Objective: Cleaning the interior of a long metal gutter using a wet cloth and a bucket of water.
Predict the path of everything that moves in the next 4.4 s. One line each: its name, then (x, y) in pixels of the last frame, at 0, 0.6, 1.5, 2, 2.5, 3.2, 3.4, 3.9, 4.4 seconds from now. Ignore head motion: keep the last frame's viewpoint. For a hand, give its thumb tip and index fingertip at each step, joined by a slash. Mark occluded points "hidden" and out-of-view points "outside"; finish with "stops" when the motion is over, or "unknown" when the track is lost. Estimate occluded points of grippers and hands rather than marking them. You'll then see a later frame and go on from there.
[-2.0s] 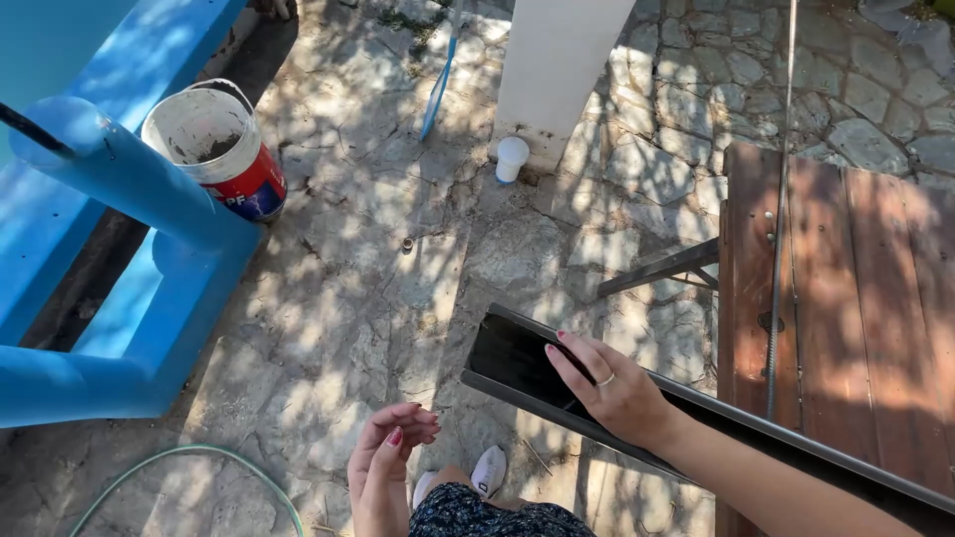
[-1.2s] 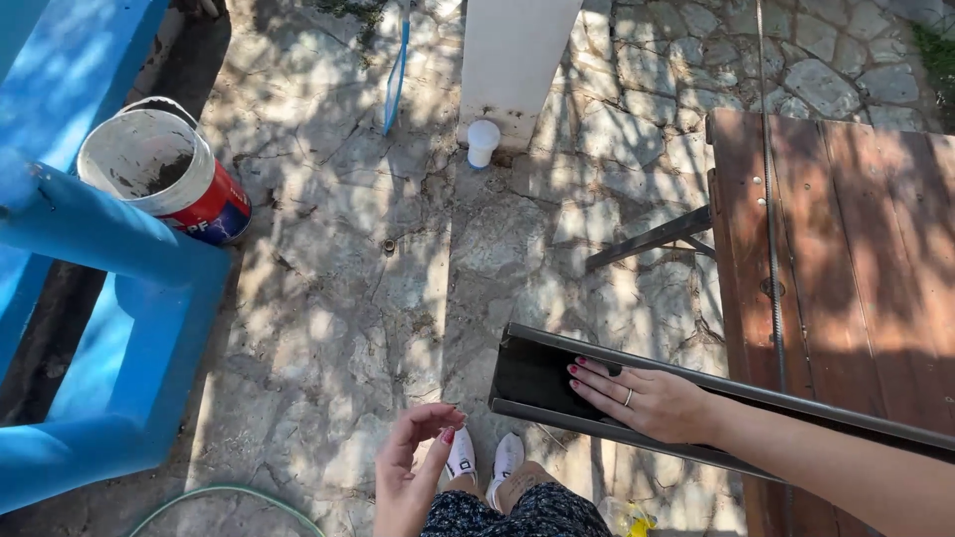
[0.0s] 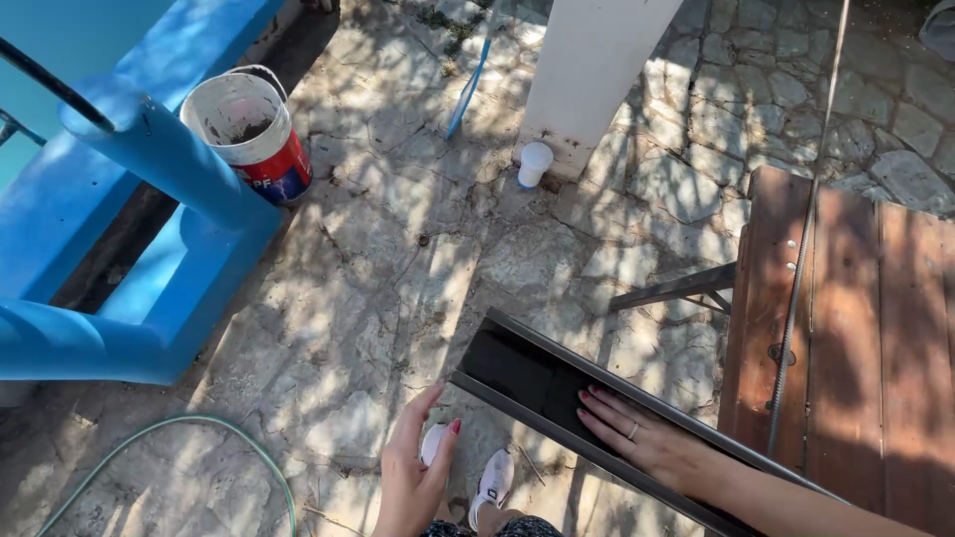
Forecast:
dark wet cloth: (579, 403) (559, 392) (519, 354) (478, 331) (494, 345) (553, 394) (580, 410) (600, 414) (586, 406)
left hand: (452, 425)/(444, 387) (482, 418)/(442, 366) (495, 424)/(444, 362) (488, 420)/(447, 359) (491, 426)/(441, 365) (486, 431)/(443, 367) stops
right hand: (639, 450)/(580, 413) (585, 435)/(558, 393) (545, 403)/(521, 359) (495, 381)/(475, 332) (524, 383)/(484, 346) (605, 429)/(543, 406) (641, 448)/(579, 423) (628, 461)/(596, 419) (635, 442)/(581, 413)

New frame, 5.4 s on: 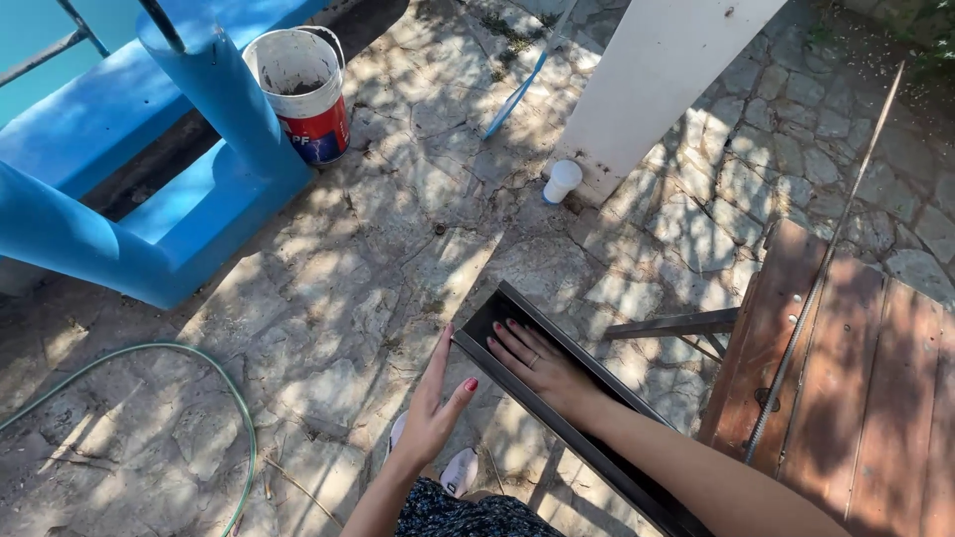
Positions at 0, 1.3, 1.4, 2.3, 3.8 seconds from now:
dark wet cloth: (503, 333) (548, 366) (498, 324) (647, 455) (525, 358)
right hand: (541, 376)/(489, 342) (596, 411)/(539, 374) (505, 378)/(489, 333) (660, 514)/(639, 459) (570, 387)/(520, 365)

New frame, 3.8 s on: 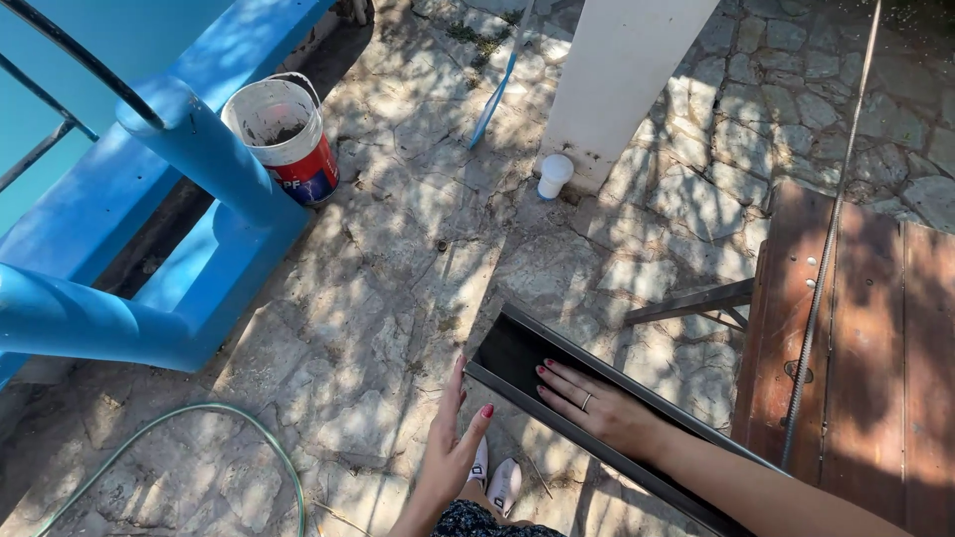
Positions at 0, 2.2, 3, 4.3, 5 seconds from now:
dark wet cloth: (543, 379) (640, 455) (490, 350) (570, 414) (543, 377)
left hand: (488, 404)/(460, 354) (528, 435)/(453, 365) (525, 425)/(460, 362) (489, 461)/(436, 408) (495, 454)/(444, 397)
right hand: (594, 401)/(539, 389) (704, 441)/(612, 458) (544, 351)/(483, 373) (581, 387)/(582, 413) (586, 387)/(557, 377)

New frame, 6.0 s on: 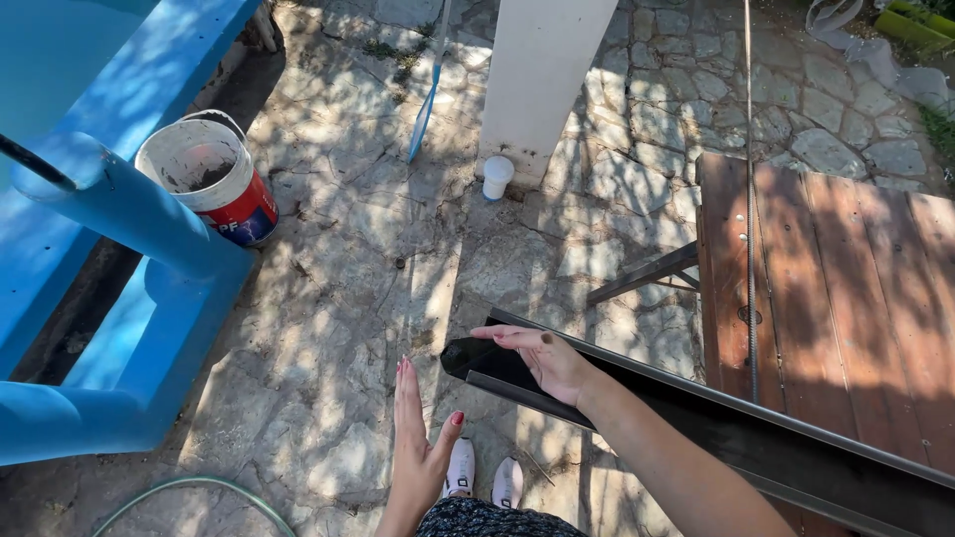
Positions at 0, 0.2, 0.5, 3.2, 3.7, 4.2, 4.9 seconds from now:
dark wet cloth: (472, 357) (546, 367) (513, 363) outside outside outside (552, 350)
left hand: (457, 410)/(407, 361) (448, 406)/(402, 355) (474, 412)/(427, 353) unknown
right hand: (508, 346)/(484, 339) (558, 356)/(528, 355) (519, 356)/(499, 356) outside outside outside (613, 401)/(578, 374)

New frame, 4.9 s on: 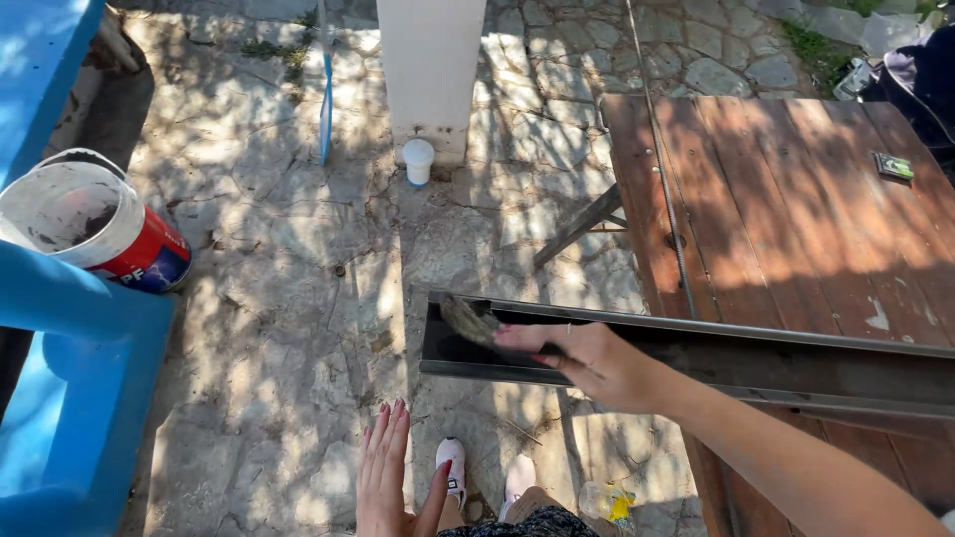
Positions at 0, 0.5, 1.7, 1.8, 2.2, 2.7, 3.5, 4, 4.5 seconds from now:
dark wet cloth: (475, 324) (571, 352) (477, 352) (440, 347) (450, 347) (444, 323) (438, 338) (426, 339) (446, 344)
left hand: (445, 463)/(403, 413) (445, 453)/(403, 412) (416, 410)/(415, 384) (415, 410)/(420, 382) (406, 410)/(422, 381) (406, 385)/(427, 373) (399, 389)/(424, 374) (405, 401)/(428, 370) (405, 406)/(426, 375)
right hand: (543, 358)/(503, 341) (646, 364)/(585, 362) (530, 407)/(479, 379) (498, 402)/(441, 358) (506, 402)/(450, 364) (488, 318)/(460, 340) (477, 313)/(481, 361) (484, 310)/(445, 358) (485, 306)/(499, 329)

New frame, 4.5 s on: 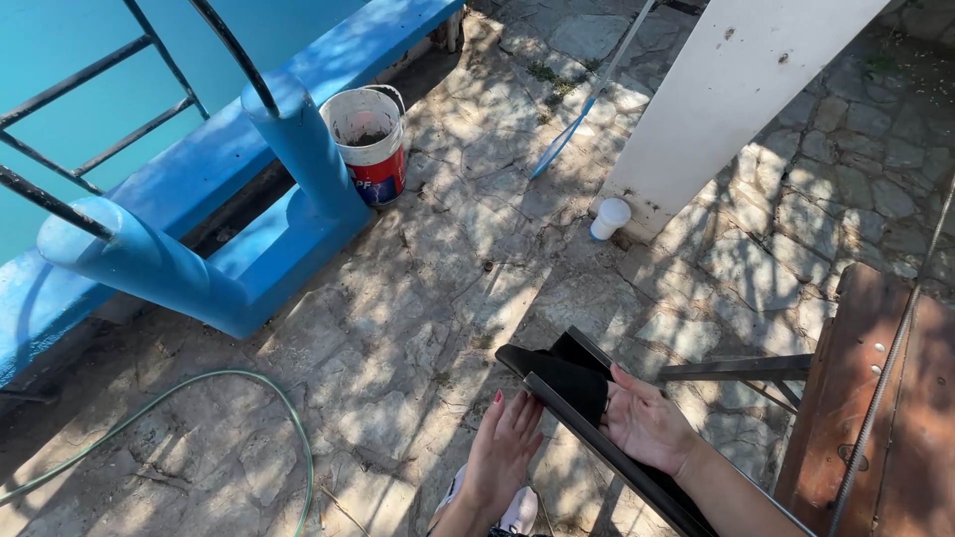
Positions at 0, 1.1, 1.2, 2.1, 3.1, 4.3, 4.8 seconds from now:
dark wet cloth: (560, 376) (645, 453) (652, 453) (668, 468) (690, 501) (612, 410) (625, 423)
left hand: (498, 399)/(524, 390) (489, 405)/(526, 399) (493, 405)/(528, 398) (494, 417)/(531, 403) (478, 406)/(530, 400) (479, 383)/(526, 397) (471, 353)/(512, 379)
right hand: (613, 370)/(614, 397) (665, 462)/(650, 443) (675, 473)/(654, 451) (687, 475)/(676, 470) (733, 526)/(682, 511) (612, 456)/(617, 410) (601, 447)/(625, 413)

